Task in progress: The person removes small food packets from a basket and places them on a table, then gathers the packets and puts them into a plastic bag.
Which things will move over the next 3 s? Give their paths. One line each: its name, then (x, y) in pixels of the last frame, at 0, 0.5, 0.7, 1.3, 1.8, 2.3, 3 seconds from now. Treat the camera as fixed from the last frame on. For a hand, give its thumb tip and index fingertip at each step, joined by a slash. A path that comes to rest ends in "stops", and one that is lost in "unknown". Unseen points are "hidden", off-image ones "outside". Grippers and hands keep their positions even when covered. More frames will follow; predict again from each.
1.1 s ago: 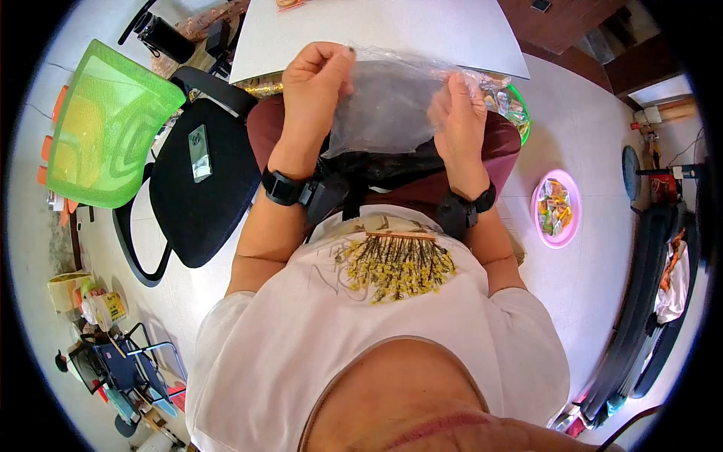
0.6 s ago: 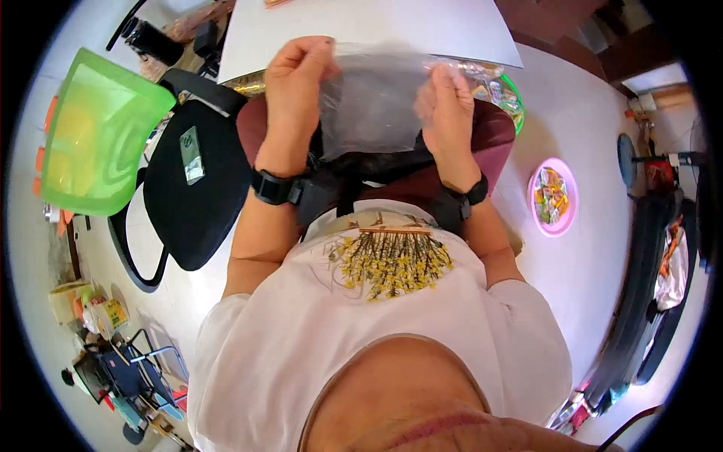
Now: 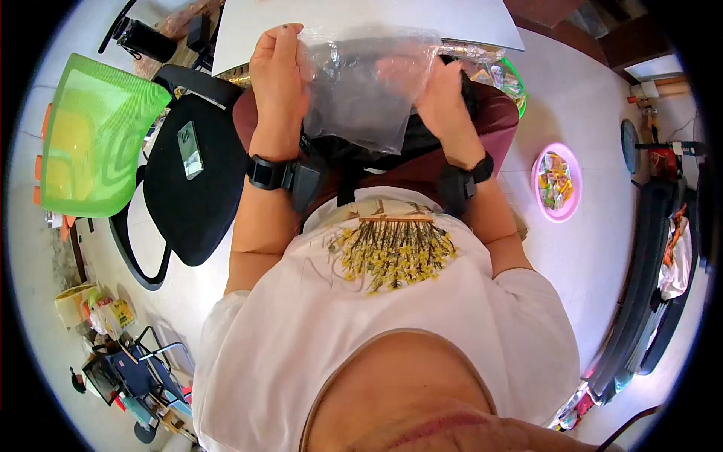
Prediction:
clear plastic bag: (365, 85) (376, 73) (375, 70) (381, 42) (393, 4) outside (369, 10)
left hand: (288, 27)/(299, 28) (313, 44)/(337, 51) (327, 54)/(329, 62) (341, 46)/(344, 38) (344, 12)/outside outside (378, 34)/(370, 20)
right hand: (429, 51)/(400, 52) (423, 59)/(402, 62) (425, 58)/(410, 60) (428, 6)/(422, 12) outside (382, 10)/(386, 7) outside

